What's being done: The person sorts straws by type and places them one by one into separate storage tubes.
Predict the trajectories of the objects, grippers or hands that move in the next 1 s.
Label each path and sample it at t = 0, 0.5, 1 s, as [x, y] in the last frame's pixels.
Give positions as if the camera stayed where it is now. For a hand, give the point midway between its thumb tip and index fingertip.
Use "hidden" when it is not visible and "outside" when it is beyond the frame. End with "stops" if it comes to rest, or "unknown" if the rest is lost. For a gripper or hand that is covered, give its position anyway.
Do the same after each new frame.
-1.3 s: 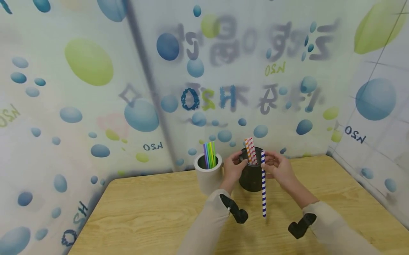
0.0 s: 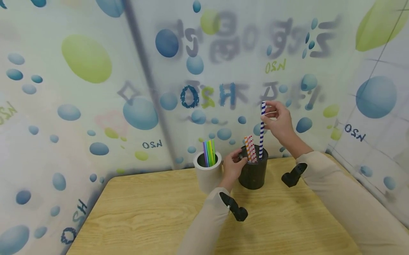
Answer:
blue and white striped straw: [262, 130] [263, 142] [261, 152]
right hand: [260, 109] [261, 121] [257, 132]

